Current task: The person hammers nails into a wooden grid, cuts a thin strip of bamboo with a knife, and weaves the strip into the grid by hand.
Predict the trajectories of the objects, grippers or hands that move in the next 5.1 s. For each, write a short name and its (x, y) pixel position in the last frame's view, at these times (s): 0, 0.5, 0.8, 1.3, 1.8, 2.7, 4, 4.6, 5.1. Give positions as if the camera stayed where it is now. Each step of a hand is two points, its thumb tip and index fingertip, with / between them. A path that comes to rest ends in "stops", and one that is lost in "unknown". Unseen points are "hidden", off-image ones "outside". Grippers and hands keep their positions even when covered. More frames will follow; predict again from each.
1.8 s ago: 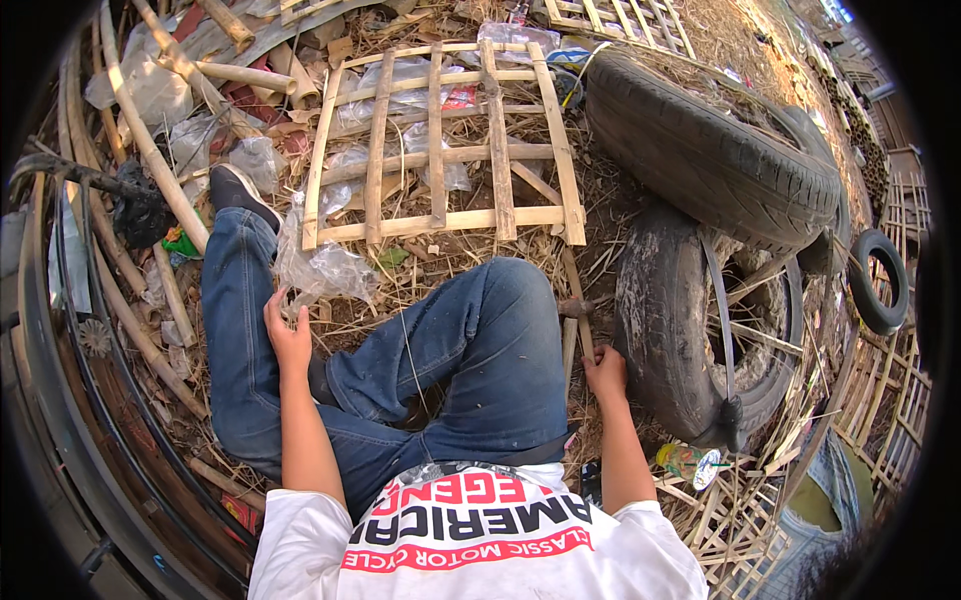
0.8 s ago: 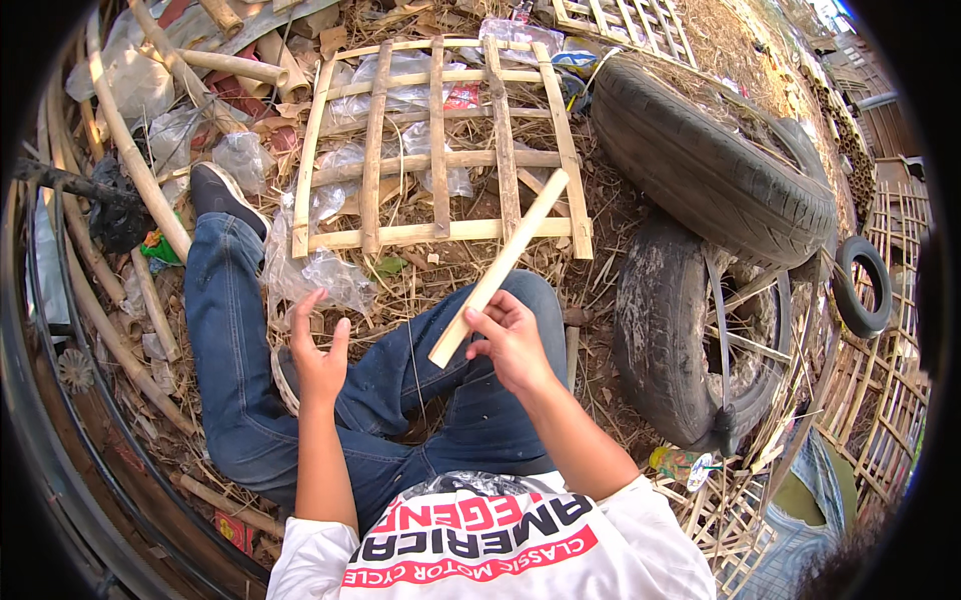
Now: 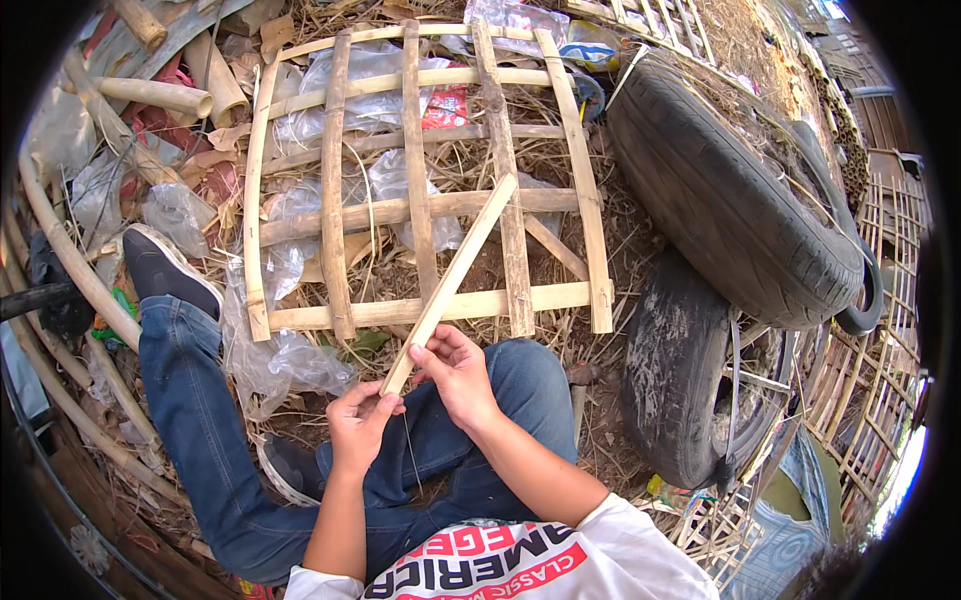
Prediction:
loose bamboo strip: (451, 285) (456, 294) (450, 289) (443, 287) (421, 282) (379, 281) (61, 373) (51, 385) (68, 362)
bamboo lattice grid: (420, 177) (420, 177) (420, 177) (420, 177) (420, 177) (420, 177) outside outside outside
left hand: (393, 396)/(391, 385) (392, 400)/(376, 378) (390, 398)/(371, 378) (377, 392)/(359, 377) (356, 390)/(338, 375) (318, 402)/(306, 387) (159, 548)/(159, 513) (159, 554)/(162, 524) (167, 540)/(166, 508)
right hand: (412, 348)/(414, 335) (412, 344)/(406, 322) (407, 343)/(402, 317) (396, 351)/(393, 335) (384, 357)/(391, 328) (532, 350)/(550, 330) (537, 368)/(663, 288) (425, 362)/(696, 121) (534, 374)/(643, 307)

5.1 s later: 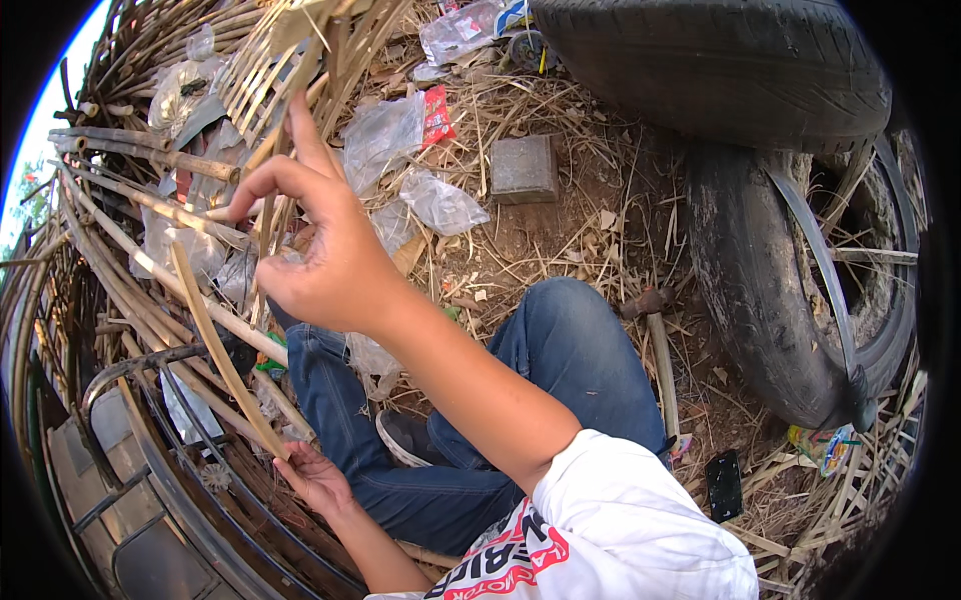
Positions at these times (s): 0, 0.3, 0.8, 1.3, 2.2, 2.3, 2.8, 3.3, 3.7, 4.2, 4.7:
loose bamboo strip: (219, 357) (244, 340) (269, 323) (282, 315) (291, 314) (302, 303) (322, 294) (325, 296) (355, 287) (460, 250) (482, 252)
bamboo lattice grid: (308, 97) (376, 152) (418, 169) (421, 176) (410, 181) (410, 179) (418, 182) stops
left hand: (274, 464)/(280, 445) (286, 450)/(296, 434) (299, 437)/(308, 421) (305, 429)/(314, 416) (312, 427)/(320, 413) (319, 419)/(324, 404) (331, 413)/(336, 398) (336, 417)/(339, 402) (359, 406)/(358, 394) (449, 345)/(434, 338) (466, 347)/(447, 339)
right hand: (268, 255)/(248, 223) (400, 291)/(387, 256) (539, 245)/(558, 221) (538, 222)/(540, 192) (530, 230)/(527, 183) (533, 220)/(527, 183) (534, 214)/(543, 184) (540, 211)/(552, 181) (548, 207)/(558, 187) (563, 213)/(563, 204) (577, 248)/(578, 233)

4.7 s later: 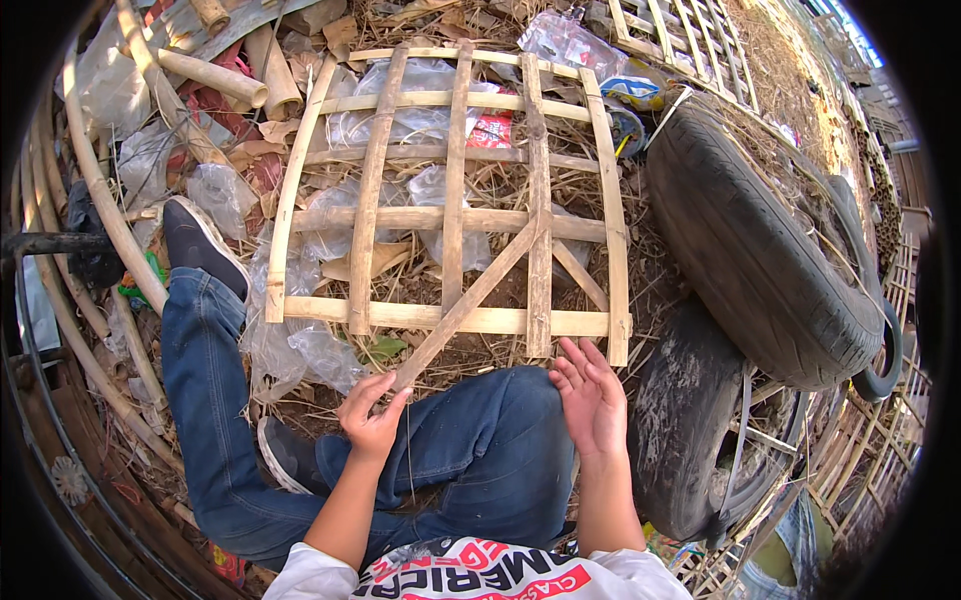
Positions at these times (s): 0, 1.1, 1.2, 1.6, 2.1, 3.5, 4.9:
loose bamboo strip: (471, 298) (483, 302) (486, 309) (485, 306) (478, 301) (443, 320) (469, 296)
left hand: (407, 390)/(391, 377) (408, 401)/(391, 386) (414, 402)/(397, 386) (418, 396)/(403, 383) (420, 390)/(405, 376) (388, 413)/(375, 410) (411, 386)/(390, 367)
right hand: (591, 364)/(585, 341) (554, 273)/(565, 231) (556, 275)/(566, 231) (546, 293)/(546, 242) (530, 327)/(547, 272) (504, 410)/(513, 395) (501, 415)/(511, 400)

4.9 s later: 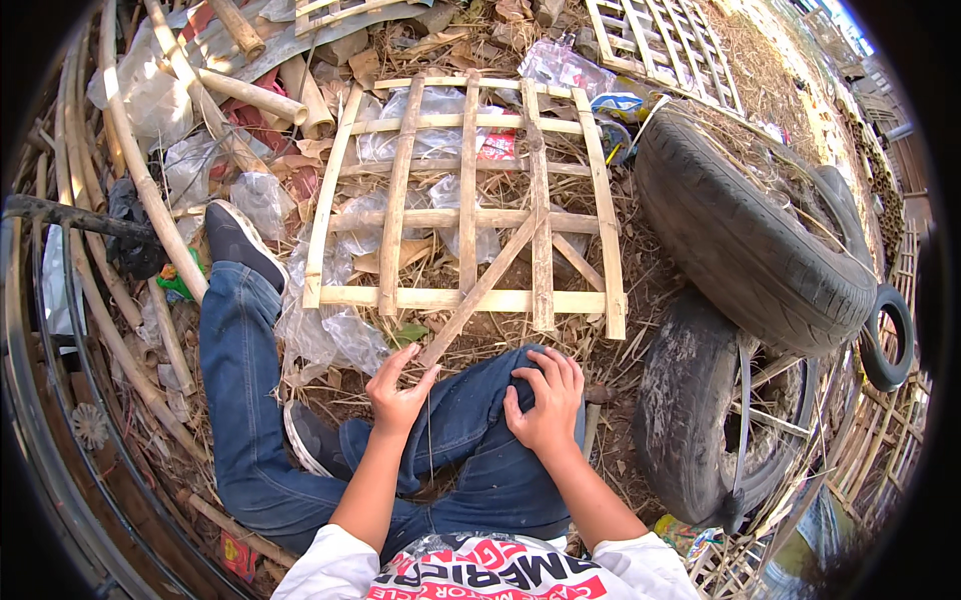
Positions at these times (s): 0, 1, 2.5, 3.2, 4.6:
loose bamboo strip: (483, 285) (494, 286) (504, 278) stops
left hand: (432, 368)/(414, 348) (451, 335)/(459, 352) (460, 331)/(468, 331) stops
right hand: (514, 390)/(522, 375) (508, 403)/(510, 389) (512, 404)/(513, 393) (512, 406)/(512, 395) (518, 400)/(519, 389)

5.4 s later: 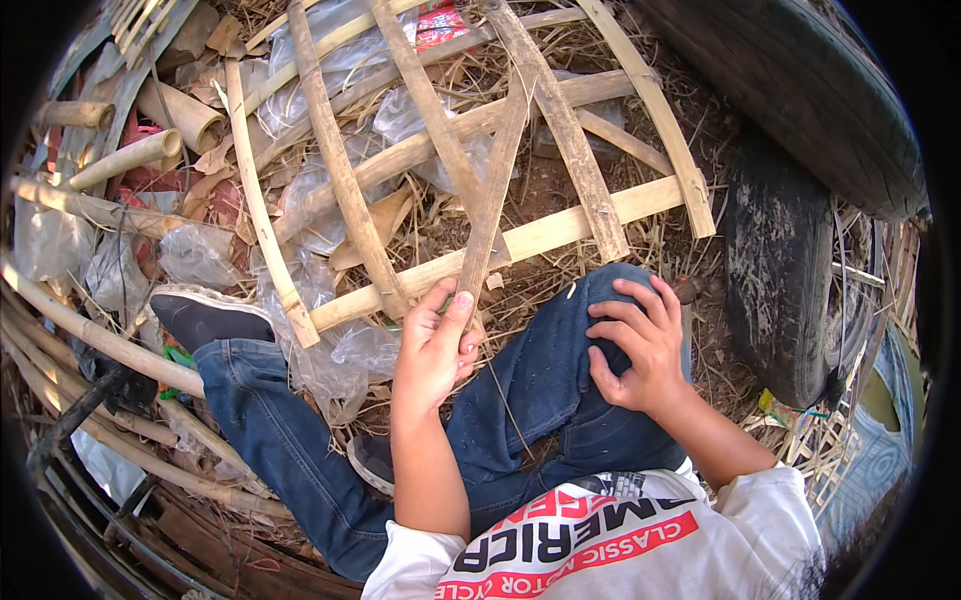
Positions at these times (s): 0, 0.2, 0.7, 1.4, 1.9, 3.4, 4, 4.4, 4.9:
loose bamboo strip: (497, 183) (514, 184) (515, 190) (520, 192) (522, 188) (526, 190) (518, 191) (524, 191) (527, 194)
left hand: (466, 289)/(481, 275) (483, 290)/(494, 279) (491, 291)/(495, 281) (497, 290)/(503, 280) (495, 290)/(502, 280) (498, 287)/(501, 278) (491, 293)/(497, 285) (497, 288)/(504, 279) (502, 287)/(506, 274)

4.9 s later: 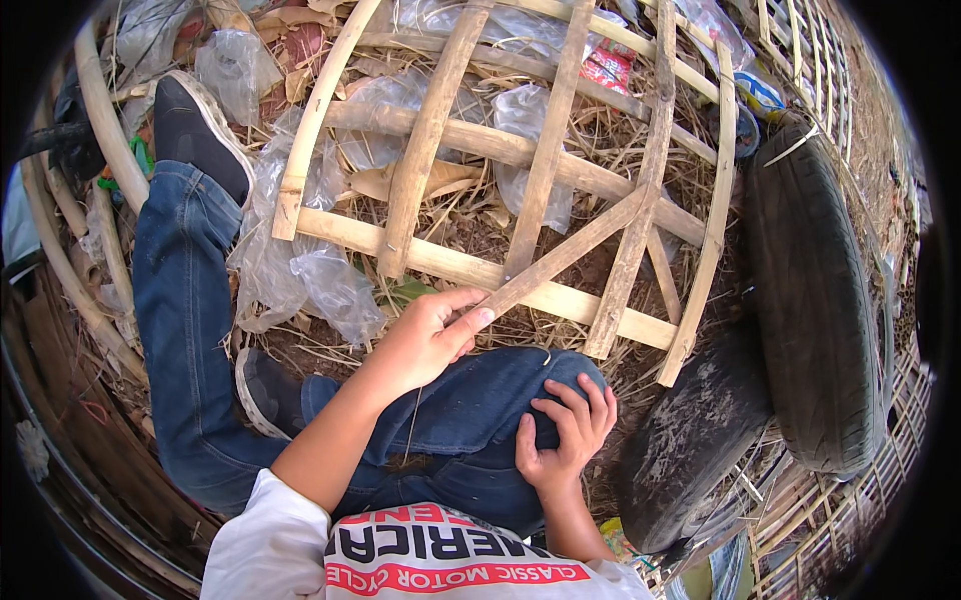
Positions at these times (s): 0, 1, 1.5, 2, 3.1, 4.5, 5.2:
loose bamboo strip: (565, 255) (620, 543) (631, 518) (680, 514) (682, 514) (689, 515) (694, 515)
long knife with black handle: (725, 489) (725, 489) (725, 489) (712, 488) (682, 487) (690, 473) (695, 468)
left hand: (489, 314)/(494, 303) (471, 514)/(506, 518) (525, 520)/(554, 521) (580, 527)/(607, 525) (645, 507)/(656, 498) (656, 507)/(660, 502) (663, 507)/(666, 499)
right hand: (529, 416)/(537, 409) (568, 546)/(587, 494) (586, 510)/(595, 487) (652, 538)/(676, 541) (590, 552)/(605, 549) (609, 538)/(622, 534) (613, 535)/(624, 530)

